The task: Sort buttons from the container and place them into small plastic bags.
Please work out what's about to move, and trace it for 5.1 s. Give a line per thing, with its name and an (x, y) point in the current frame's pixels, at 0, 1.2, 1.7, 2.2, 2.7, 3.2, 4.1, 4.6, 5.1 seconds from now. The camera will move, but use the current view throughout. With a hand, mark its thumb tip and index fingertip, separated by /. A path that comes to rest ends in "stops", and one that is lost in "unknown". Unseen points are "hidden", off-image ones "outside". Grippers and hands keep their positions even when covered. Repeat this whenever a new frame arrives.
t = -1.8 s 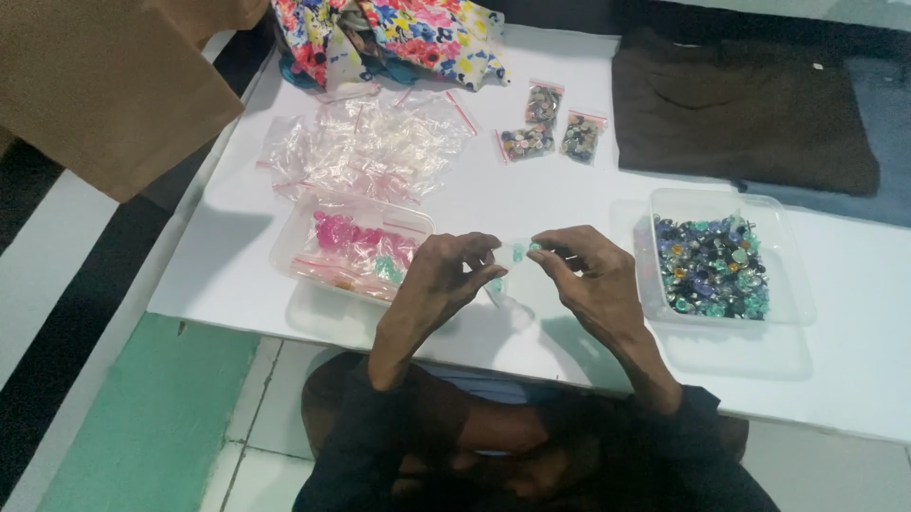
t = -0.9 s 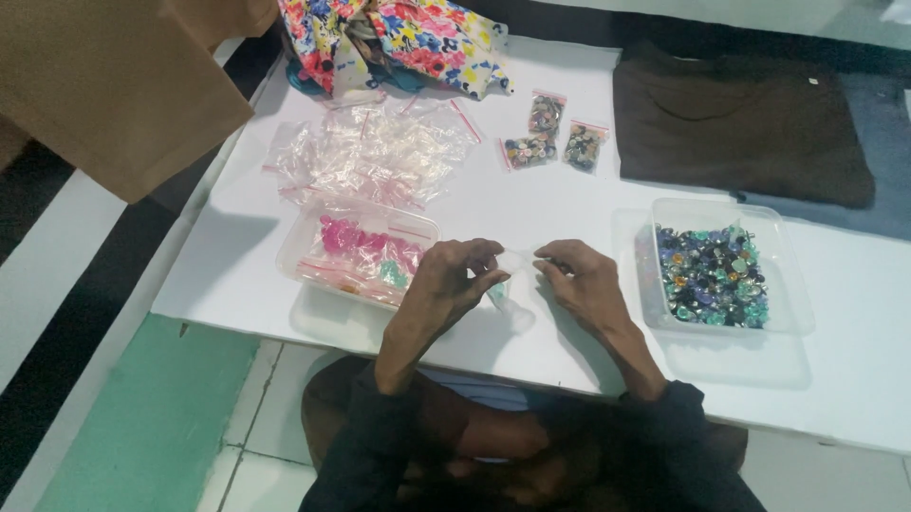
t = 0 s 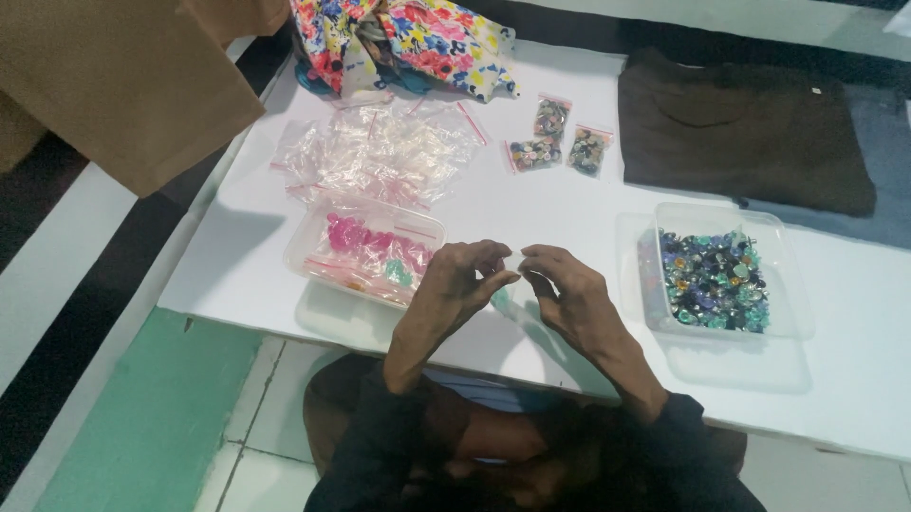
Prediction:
small zip bag with green buttons: (510, 284) (529, 290) (527, 290) (526, 288) (480, 257) (403, 247) (421, 243) (445, 269) (445, 269)
small bunch of green buttons: (501, 299) (522, 305) (519, 306) (517, 307) (477, 287) (393, 267) hidden hidden hidden
left hand: (517, 277)/(512, 253) (533, 253)/(525, 258) (529, 250)/(524, 257) (524, 251)/(519, 259) (478, 220)/(473, 220) (394, 227)/(385, 207) (422, 230)/(418, 215) (511, 239)/(510, 225) (689, 277)/(699, 254)
right hand: (526, 277)/(519, 267) (546, 254)/(540, 246) (550, 259)/(543, 245) (540, 266)/(535, 248) (517, 291)/(554, 242) (371, 319)/(386, 278) (398, 313)/(416, 260) (669, 296)/(671, 274) (725, 257)/(715, 260)

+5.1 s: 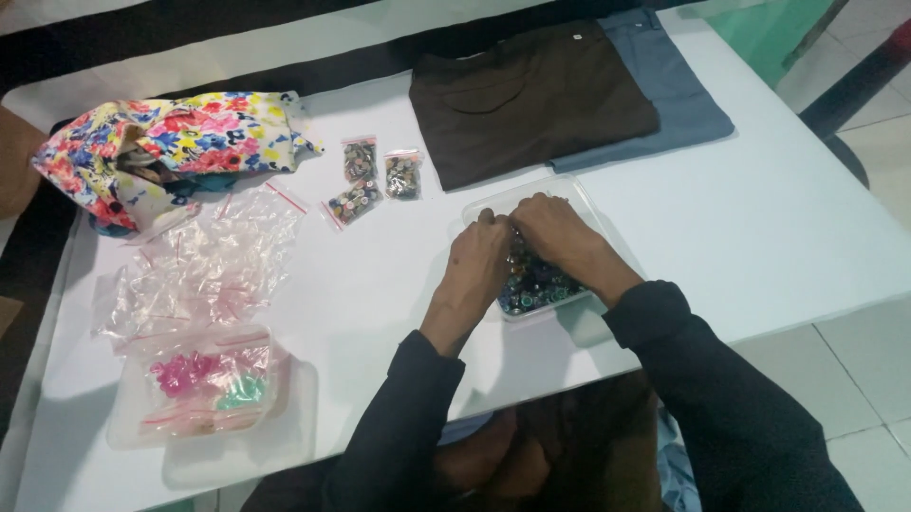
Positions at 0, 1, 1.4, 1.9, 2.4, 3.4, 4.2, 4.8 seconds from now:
left hand: (500, 259)/(499, 235) (502, 208)/(515, 192) (493, 206)/(497, 180) (505, 236)/(515, 227) (502, 237)/(501, 235) (499, 234)/(502, 229) (503, 211)/(512, 196) (509, 231)/(520, 222)
right hand: (529, 224)/(525, 229) (542, 224)/(536, 218) (519, 238)/(521, 239) (558, 232)/(552, 228) (551, 242)/(543, 242) (547, 232)/(539, 232) (545, 219)/(526, 220) (546, 206)/(532, 203)

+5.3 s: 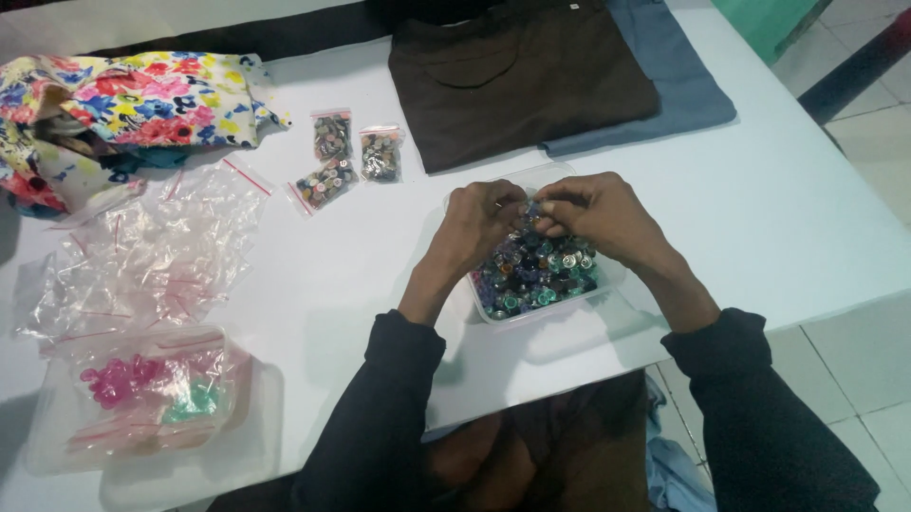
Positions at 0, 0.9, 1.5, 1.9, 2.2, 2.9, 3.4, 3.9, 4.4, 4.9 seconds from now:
small bunch of green buttons: (528, 210) (529, 213) (529, 215) (489, 219) (451, 249) (387, 302) (391, 291) stops
left hand: (521, 207)/(524, 196) (529, 210)/(530, 209) (519, 216)/(527, 208) (475, 216)/(471, 200) (379, 270)/(372, 262) (397, 305)/(392, 284) (472, 284)/(478, 269) (495, 248)/(505, 233) (493, 243)/(502, 233) (502, 238)/(502, 248)
right hand: (547, 210)/(533, 200) (541, 213)/(532, 206) (540, 212)/(533, 201) (512, 211)/(502, 196) (396, 295)/(383, 287) (405, 300)/(397, 284) (554, 239)/(537, 233) (532, 238)/(523, 239) (501, 231)/(504, 231) (535, 242)/(538, 239)

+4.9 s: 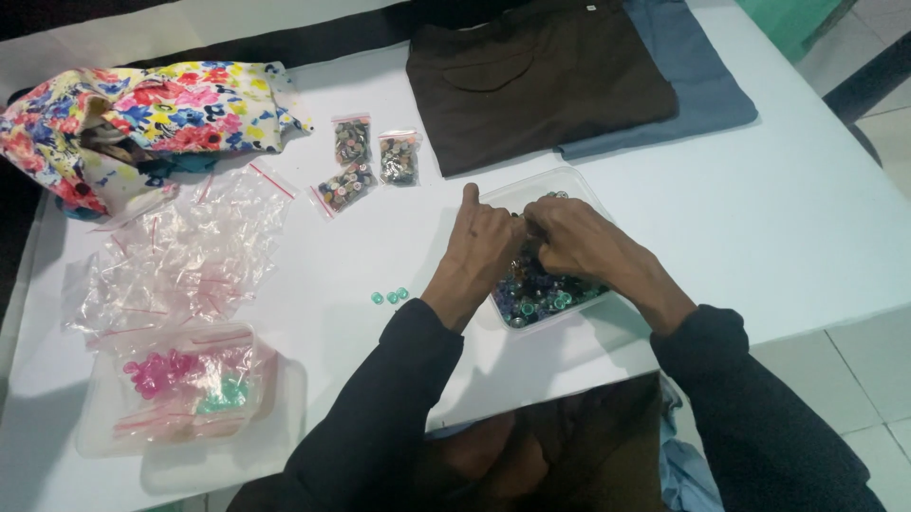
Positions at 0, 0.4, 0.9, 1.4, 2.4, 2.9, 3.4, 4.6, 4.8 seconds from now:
small bunch of green buttons: hidden hidden hidden hidden (513, 209) (517, 204) (514, 207) (399, 294) (404, 294)
left hand: (501, 235)/(501, 246) (487, 227)/(497, 226) (479, 229)/(483, 219) (487, 227)/(486, 215) (506, 204)/(511, 196) (507, 205)/(510, 193) (514, 205)/(515, 190) (392, 305)/(383, 284) (395, 303)/(374, 270)
right hand: (535, 240)/(538, 237) (536, 236)/(527, 236) (486, 242)/(495, 247) (491, 246)/(498, 248) (523, 211)/(514, 203) (526, 207)/(519, 205) (523, 201)/(515, 205) (403, 298)/(404, 276) (409, 303)/(415, 266)

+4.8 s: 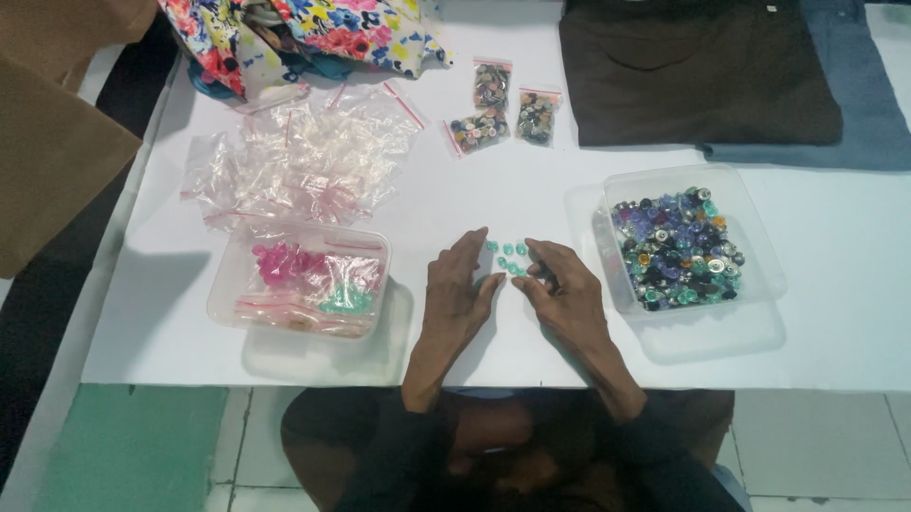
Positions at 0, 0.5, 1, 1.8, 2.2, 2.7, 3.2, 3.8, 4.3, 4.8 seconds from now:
left hand: (501, 273)/(486, 233) (505, 277)/(505, 243) (505, 277)/(507, 246) (555, 271)/(557, 246) (649, 239)/(672, 226) (657, 237)/(680, 218) (668, 237)/(684, 228) (663, 237)/(681, 221) (680, 233)/(686, 210) (678, 207)/(677, 204)
right hand: (516, 276)/(529, 240) (523, 275)/(529, 240) (528, 274)/(525, 243) (578, 312)/(586, 280) (711, 242)/(678, 234) (668, 206)/(660, 199) (660, 235)/(657, 240) (649, 237)/(645, 238) (706, 226)/(684, 220) (702, 229)/(685, 218)

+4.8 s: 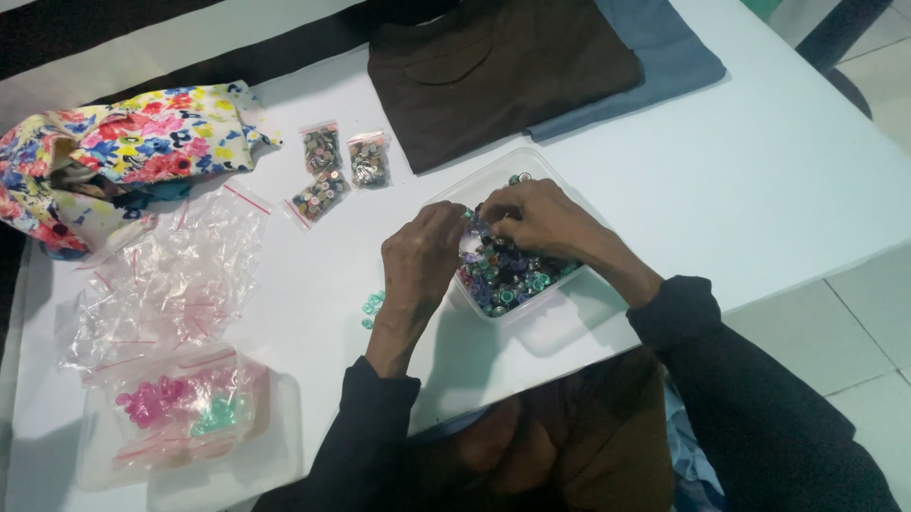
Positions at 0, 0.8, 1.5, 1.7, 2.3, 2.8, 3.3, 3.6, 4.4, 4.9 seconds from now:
empty clear zip bag: hidden hidden hidden hidden hidden hidden hidden hidden (202, 366) (224, 353)
small bunch of green buttons: hidden hidden (484, 225) (483, 223) (388, 345) (380, 330) (377, 344) (377, 344) hidden hidden
left hand: (464, 218)/(466, 213) (472, 226)/(465, 217) (467, 234)/(464, 220) (469, 232)/(465, 222) (354, 349)/(338, 344) (359, 347)/(346, 335) (355, 361)/(334, 340) (262, 406)/(263, 391) (398, 341)/(360, 332) (369, 361)/(315, 355)
right hand: (497, 226)/(483, 221) (503, 241)/(490, 235) (489, 228)/(478, 207) (481, 230)/(470, 205) (402, 365)/(387, 361) (374, 352)/(382, 312) (353, 369)/(362, 323) (340, 408)/(328, 389) (230, 376)/(215, 363) (241, 348)/(235, 336)

